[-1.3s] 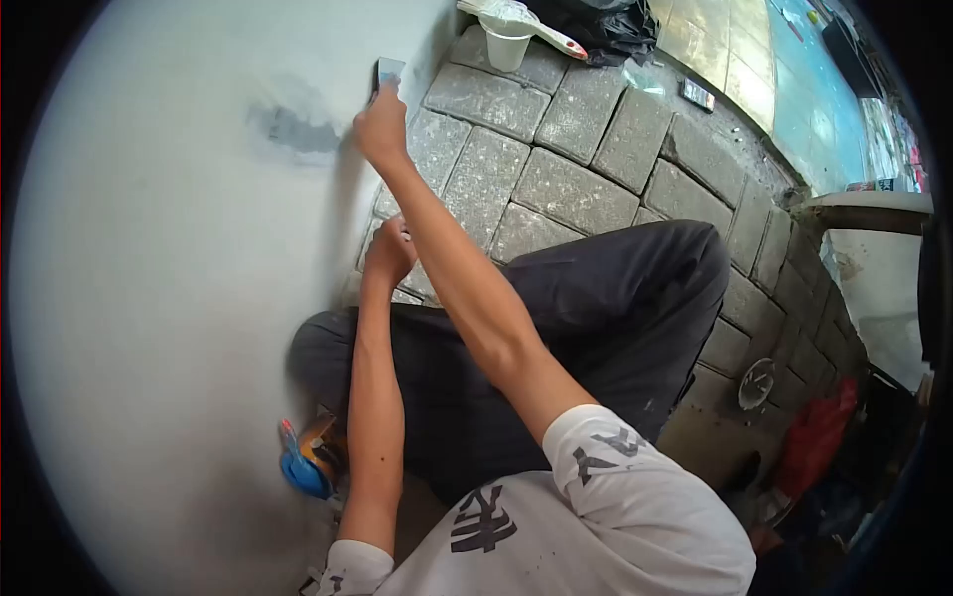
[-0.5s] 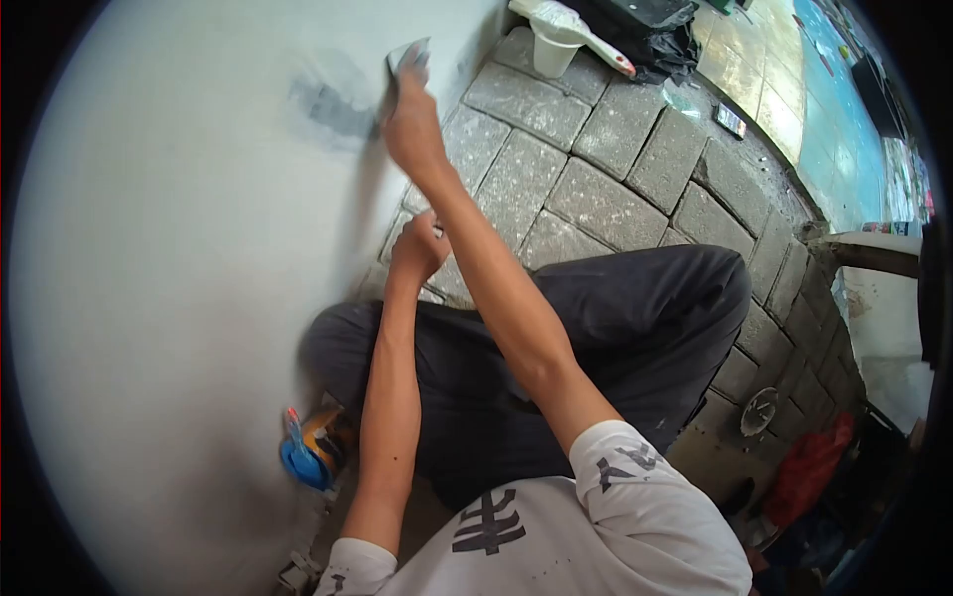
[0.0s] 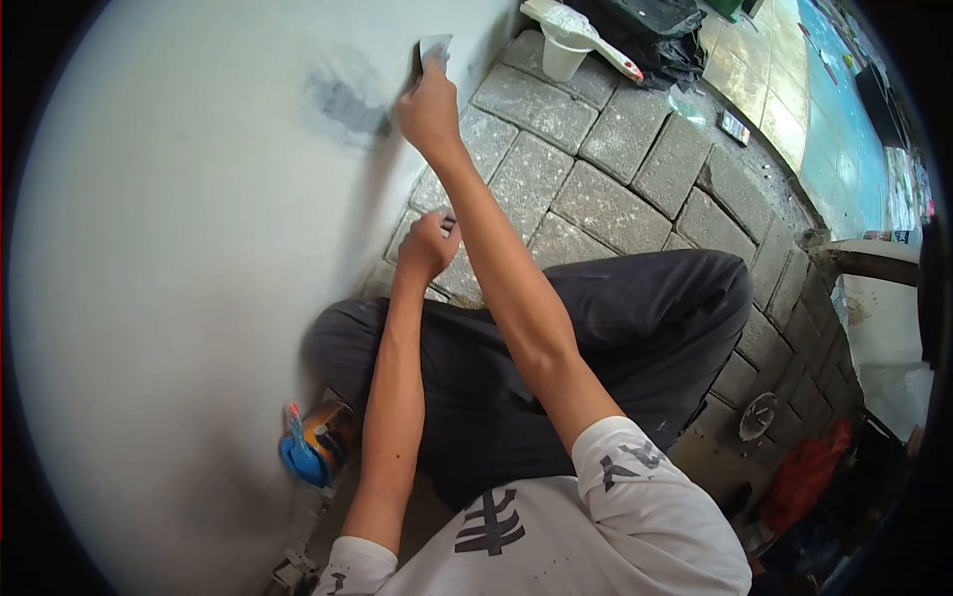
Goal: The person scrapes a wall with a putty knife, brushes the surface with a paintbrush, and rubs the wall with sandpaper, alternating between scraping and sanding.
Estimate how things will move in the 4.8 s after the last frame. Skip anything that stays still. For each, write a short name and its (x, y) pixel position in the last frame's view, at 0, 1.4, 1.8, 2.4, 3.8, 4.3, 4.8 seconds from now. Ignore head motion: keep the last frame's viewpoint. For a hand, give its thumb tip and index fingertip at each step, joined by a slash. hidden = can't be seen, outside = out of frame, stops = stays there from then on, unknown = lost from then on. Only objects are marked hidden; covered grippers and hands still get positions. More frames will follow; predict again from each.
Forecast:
reddish-brown sandpaper piece: (433, 52) (536, 174) stops
white paintbrush with orange tip: (581, 34) (586, 29) (581, 27) (503, 60) (378, 137) (392, 131) (434, 150)
right hand: (415, 89)/(427, 54) (636, 60)/(623, 64) (633, 58)/(622, 60) (617, 94)/(576, 92) (473, 158)/(474, 163) (476, 155)/(475, 162) (492, 166)/(491, 173)

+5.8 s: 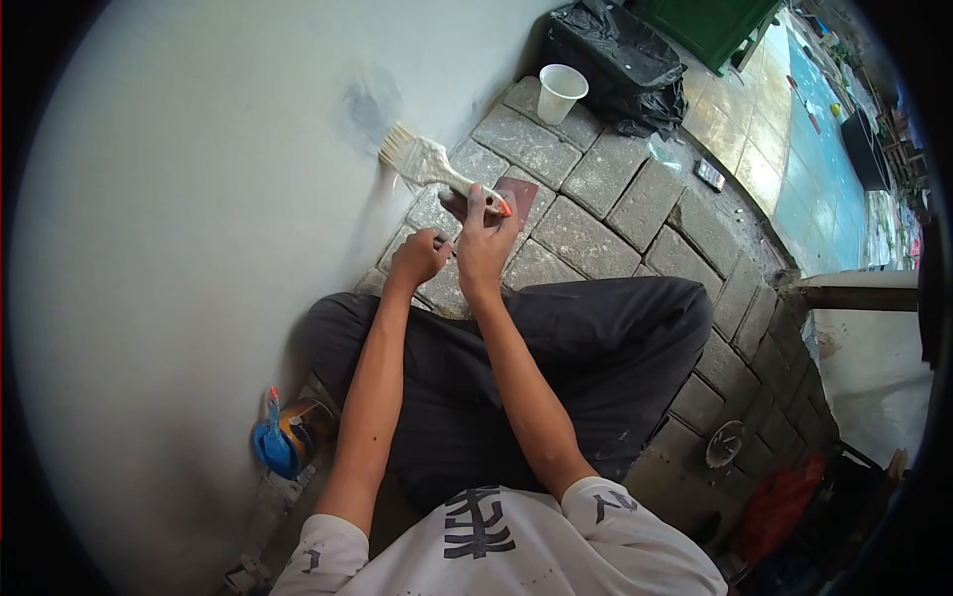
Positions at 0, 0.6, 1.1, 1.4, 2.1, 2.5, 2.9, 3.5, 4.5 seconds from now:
white paintbrush with orange tip: (436, 167) (443, 160) (434, 137) (451, 169) (440, 171) (444, 162) (437, 163) (449, 166) (438, 162)

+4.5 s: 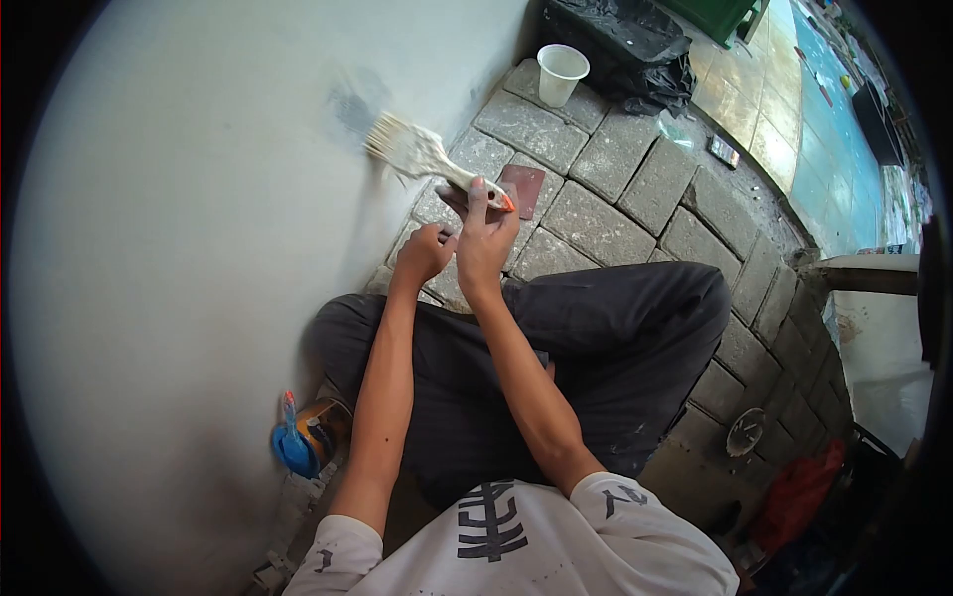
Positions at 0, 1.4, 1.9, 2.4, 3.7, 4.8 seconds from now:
white paintbrush with orange tip: (432, 158) (398, 134) (406, 151) (391, 125) (459, 166) (467, 141)
right hand: (477, 182)/(473, 191) (461, 162)/(458, 169) (467, 175)/(465, 183) (464, 153)/(457, 155) (498, 182)/(494, 191) (505, 164)/(499, 169)

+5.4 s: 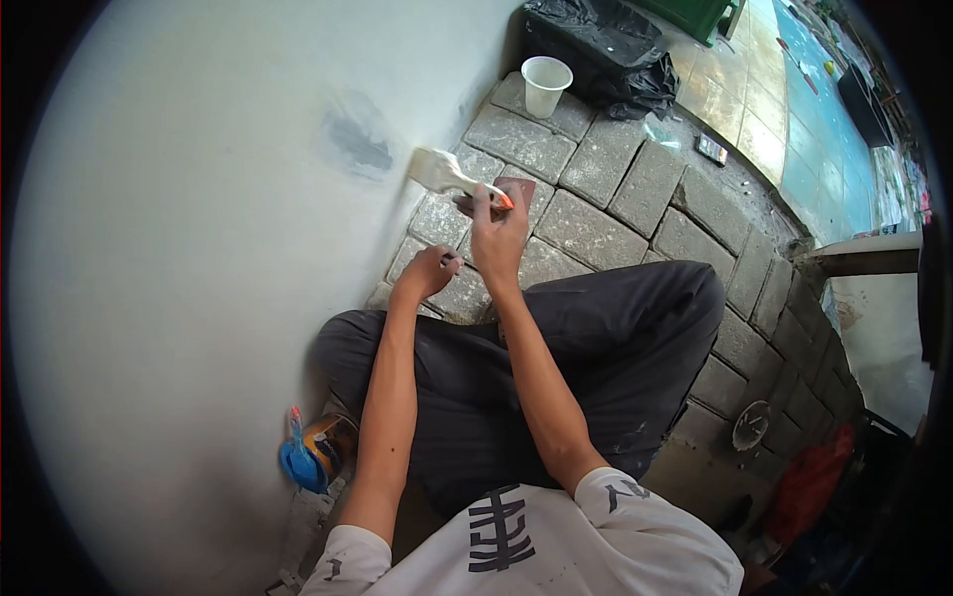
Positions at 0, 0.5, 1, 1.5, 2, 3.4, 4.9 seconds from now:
white paintbrush with orange tip: (454, 177) (449, 181) (423, 169) (402, 164) (410, 166) (439, 166) (433, 175)
right hand: (478, 187)/(481, 195) (489, 190)/(489, 193) (471, 185)/(466, 196) (461, 185)/(453, 189) (466, 183)/(464, 198) (484, 188)/(486, 203) (478, 204)/(481, 182)

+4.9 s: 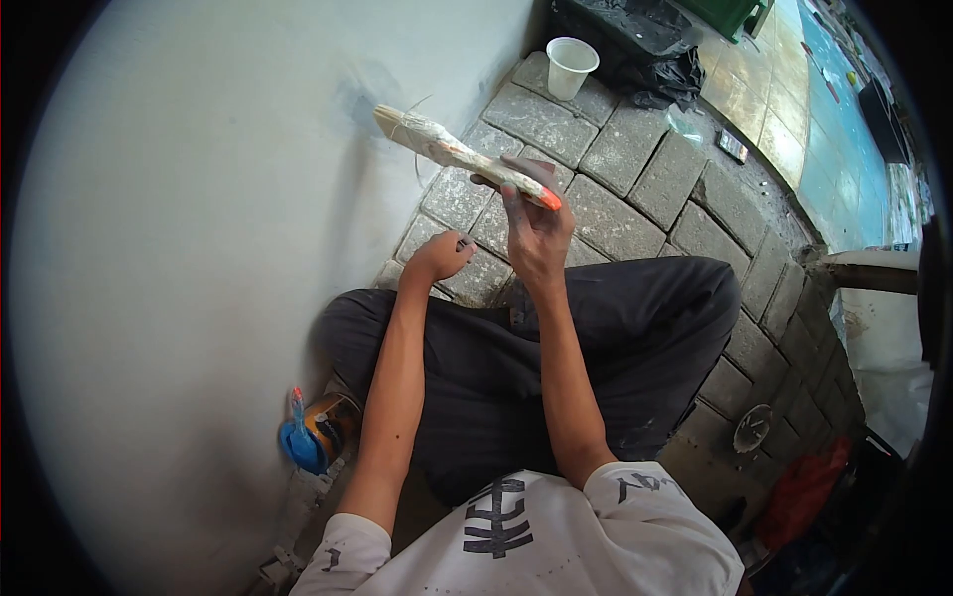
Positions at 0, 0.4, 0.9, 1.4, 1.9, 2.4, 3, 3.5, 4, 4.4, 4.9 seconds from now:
white paintbrush with orange tip: (454, 152) (495, 144) (550, 139) (510, 120) (515, 114) (540, 102) (525, 114) (548, 95) (553, 85) (555, 94) (527, 101)
right hand: (502, 185)/(505, 162) (565, 171)/(549, 168) (587, 175)/(574, 169) (518, 135)/(518, 135) (538, 120)/(538, 118) (548, 121)/(546, 119) (540, 124)/(536, 114) (553, 112)/(557, 96) (556, 109)/(563, 96) (560, 115)/(560, 108) (548, 117)/(541, 119)

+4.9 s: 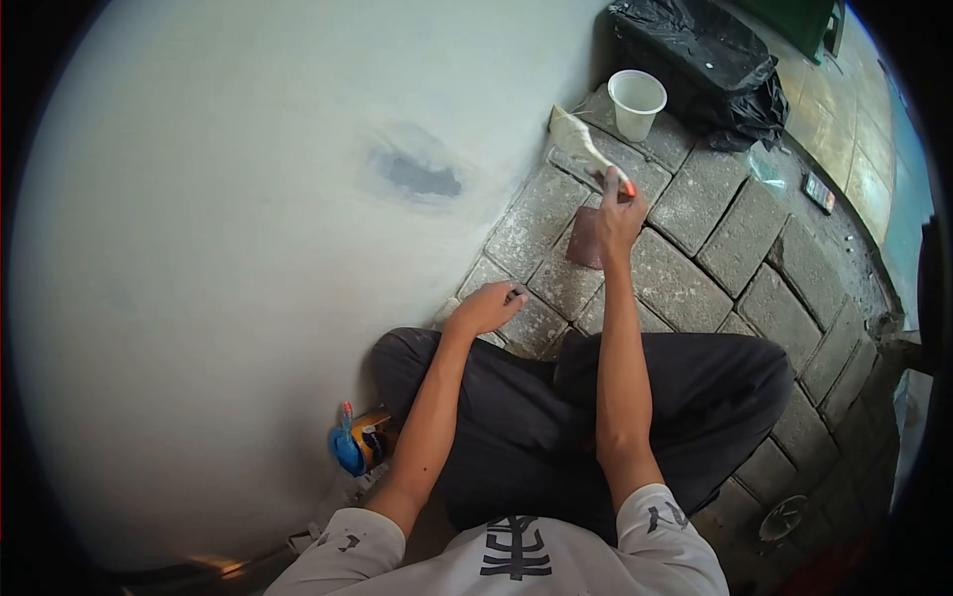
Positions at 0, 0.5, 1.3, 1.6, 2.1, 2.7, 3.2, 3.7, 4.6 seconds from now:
white paintbrush with orange tip: (585, 149) (576, 153) (584, 160) (569, 169) (568, 171) (512, 244) (536, 220) (532, 202) (630, 73)
right hand: (607, 169)/(602, 169) (599, 171)/(599, 165) (616, 177)/(609, 173) (594, 182)/(589, 176) (606, 182)/(601, 186) (545, 244)/(545, 236) (570, 226)/(564, 227) (563, 213)/(555, 213) (693, 110)/(674, 105)

